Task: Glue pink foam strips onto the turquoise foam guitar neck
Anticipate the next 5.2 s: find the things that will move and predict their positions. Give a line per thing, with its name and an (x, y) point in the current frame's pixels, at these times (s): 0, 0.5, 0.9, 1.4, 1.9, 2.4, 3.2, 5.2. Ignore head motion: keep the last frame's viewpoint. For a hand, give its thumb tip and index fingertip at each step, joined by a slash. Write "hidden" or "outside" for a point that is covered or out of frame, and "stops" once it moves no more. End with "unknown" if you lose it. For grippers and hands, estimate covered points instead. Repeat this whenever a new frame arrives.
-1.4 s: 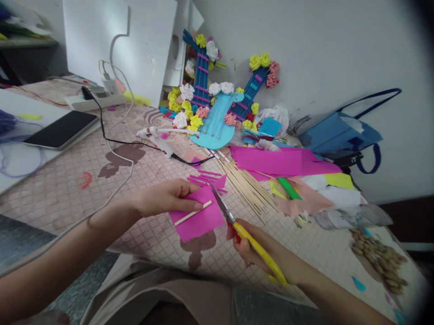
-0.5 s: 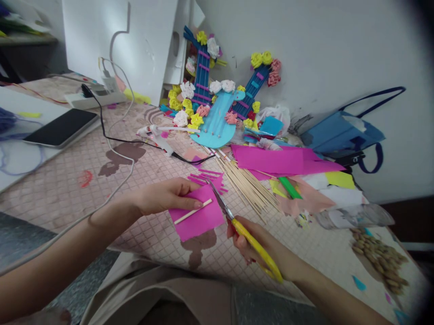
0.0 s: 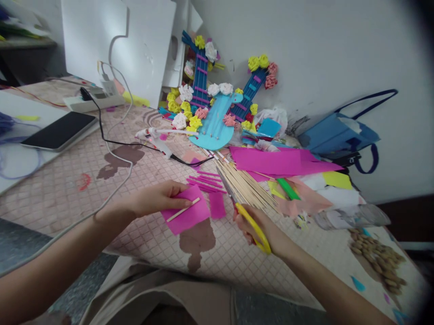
yellow and red scissors: (239, 209) (218, 201) (240, 182) (252, 163) (230, 184) (235, 182) (252, 178) hidden
pink foam piece: (186, 212) (177, 211) (183, 210) (189, 204) (209, 203) (208, 189) (227, 186) (210, 151)
short wooden stick: (183, 210) (175, 210) (179, 209) (187, 204) (205, 201) (209, 190) hidden hidden
small pink foam offcut: (217, 206) (214, 209) (233, 186) (248, 166) hidden hidden hidden hidden
left hand: (195, 206)/(187, 211) (187, 206)/(176, 211) (190, 204)/(181, 210) (199, 199)/(194, 204) (217, 200)/(221, 194) (208, 193)/(212, 190) (207, 205)/(206, 201) (204, 144)/(208, 142)
right hand: (230, 220)/(236, 222) (219, 206)/(223, 199) (239, 185)/(238, 177) (247, 168)/(251, 163) (217, 194)/(225, 186) (220, 191)/(228, 184) (237, 185)/(243, 184) unknown

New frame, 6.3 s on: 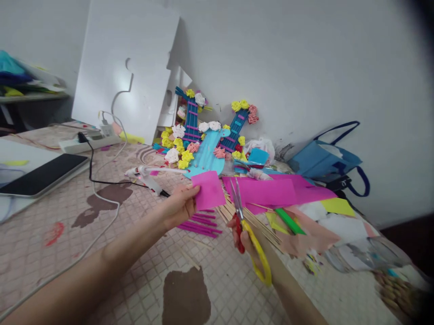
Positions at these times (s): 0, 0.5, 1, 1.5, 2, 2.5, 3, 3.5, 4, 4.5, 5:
yellow and red scissors: (244, 226) (233, 232) stops
pink foam piece: (209, 190) (202, 177) (201, 174) (208, 183) (209, 185) (208, 185) (208, 185) (209, 184) (209, 185) (211, 190) (213, 191)
left hand: (201, 189)/(206, 185) (194, 179)/(198, 173) (192, 177)/(194, 172) (201, 184)/(205, 181) (202, 185)/(204, 182) (203, 185)/(204, 183) (203, 185)/(205, 182) (201, 186)/(206, 182) (201, 185)/(205, 182) (204, 189)/(209, 187) (207, 192)/(211, 189)
right hand: (240, 230)/(231, 227) (224, 240)/(229, 245) (225, 244)/(229, 247) (224, 240)/(227, 246) (224, 240)/(229, 247) (223, 241)/(227, 244) (223, 241)/(227, 245) (222, 240)/(230, 245) (223, 244)/(229, 246) (230, 240)/(224, 246) (226, 238)/(226, 247)

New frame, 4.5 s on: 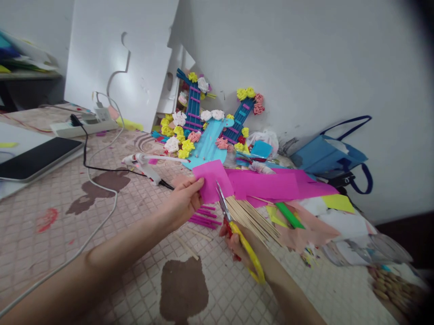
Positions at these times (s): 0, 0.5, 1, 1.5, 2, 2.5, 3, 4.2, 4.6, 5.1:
pink foam piece: (212, 181) (214, 183) (213, 183) (212, 185) (213, 188) (213, 193) (214, 196) stops
left hand: (205, 180)/(210, 178) (208, 183)/(212, 180) (209, 182)/(214, 180) (209, 183)/(212, 182) (212, 186)/(213, 186) (215, 190)/(212, 191) (212, 187)/(221, 182) (213, 189)/(211, 190) (212, 189)/(206, 186) (212, 189)/(206, 189)
right hand: (231, 232)/(223, 238) (227, 231)/(225, 239) (221, 232)/(228, 241) (225, 234)/(223, 242) (227, 231)/(224, 241) (226, 230)/(225, 240) (251, 241)/(219, 253) (256, 238)/(217, 257) (249, 235)/(215, 255) (247, 232)/(214, 253)

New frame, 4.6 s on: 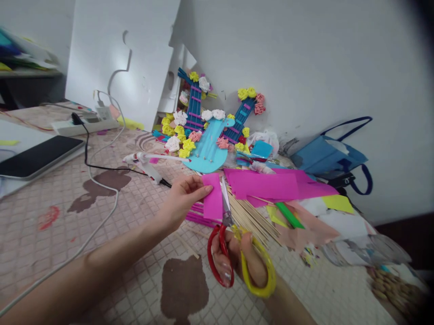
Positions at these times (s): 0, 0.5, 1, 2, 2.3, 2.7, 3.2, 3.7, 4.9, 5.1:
yellow and red scissors: (231, 230) (229, 228) (229, 229) (229, 230) (229, 229) (230, 229) (231, 229) (232, 229) (236, 212) (236, 212)
pink foam piece: (213, 198) (213, 196) (212, 196) (214, 200) (214, 200) (214, 201) (216, 205) (217, 205) (179, 224) (176, 225)
left hand: (213, 189)/(207, 186) (213, 188)/(207, 188) (213, 187)/(207, 190) (215, 191)/(209, 192) (214, 190)/(209, 192) (215, 191)/(208, 192) (217, 196)/(213, 196) (218, 198)/(213, 196) (180, 218)/(180, 210) (174, 220)/(174, 210)
right hand: (250, 234)/(216, 253) (248, 231)/(215, 252) (247, 233)/(214, 252) (241, 237)/(214, 249) (240, 239)/(217, 252) (242, 238)/(220, 253) (246, 234)/(221, 251) (243, 236)/(220, 249) (213, 220)/(212, 215) (189, 226)/(194, 229)

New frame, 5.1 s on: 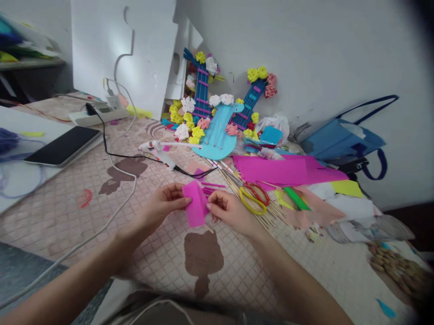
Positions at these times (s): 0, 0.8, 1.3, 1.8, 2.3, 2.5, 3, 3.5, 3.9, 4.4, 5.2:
pink foam piece: (194, 204) (171, 206) (171, 226) stops
short wooden stick: hidden (201, 212) (190, 218) (177, 226) (177, 224) (177, 222) (176, 221) (178, 222) stops
white hot glue gun: (157, 151) (157, 151) (157, 151) (157, 151) (157, 152) (156, 152) (201, 106) (289, 140) (262, 156) (265, 151) (268, 146)
thin pink rolled stick: hidden hidden hidden hidden hidden hidden hidden (210, 234) (210, 234) (240, 229) (205, 168)
left hand: (193, 200)/(191, 192) (174, 204)/(176, 196) (160, 243)/(168, 218) (166, 226)/(167, 230) (166, 225)/(165, 231) (166, 226)/(166, 232) (166, 225)/(166, 231) (166, 225)/(166, 230) (170, 219)/(173, 217) (225, 218)/(224, 218) (198, 164)/(199, 167)
right hand: (206, 205)/(210, 208) (208, 218)/(207, 220) (187, 217)/(186, 220) (184, 213)/(186, 214) (164, 168)/(169, 159) (153, 161)/(157, 159) (188, 128)/(186, 132) (260, 164)/(257, 162) (245, 171)/(241, 169) (249, 164)/(243, 167) (256, 155)/(250, 161)

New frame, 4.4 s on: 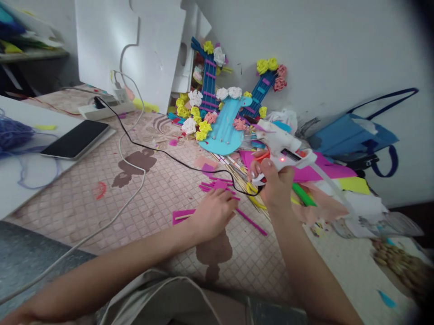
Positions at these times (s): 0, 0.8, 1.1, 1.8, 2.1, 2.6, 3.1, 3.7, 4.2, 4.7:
pink foam piece: (183, 218) (183, 218) (183, 218) (182, 203) (170, 198) (170, 195) (167, 196) stops
short wooden stick: (184, 217) (184, 217) (184, 217) (181, 197) (168, 196) stops
white hot glue gun: (279, 146) (285, 141) (280, 142) (239, 163) (217, 173) (211, 185) (206, 198) (205, 205) (203, 205) (190, 209)
thin pink rolled stick: (252, 222) (214, 163) (211, 169) stops
left hand: (234, 212)/(233, 212) (207, 159)/(208, 162) (202, 167)/(204, 166) (179, 202)/(178, 206) (170, 192)/(169, 191) (168, 201)/(165, 208) (168, 200)/(172, 203) (173, 204)/(179, 199) stops
right hand: (262, 159)/(255, 162) (270, 150)/(263, 156) (264, 153)/(258, 158) (228, 177)/(225, 173) (215, 189)/(213, 184) (212, 200)/(210, 195) (211, 209)/(215, 212) (210, 217)/(217, 218) (209, 217)/(215, 219) (198, 222)/(209, 222)

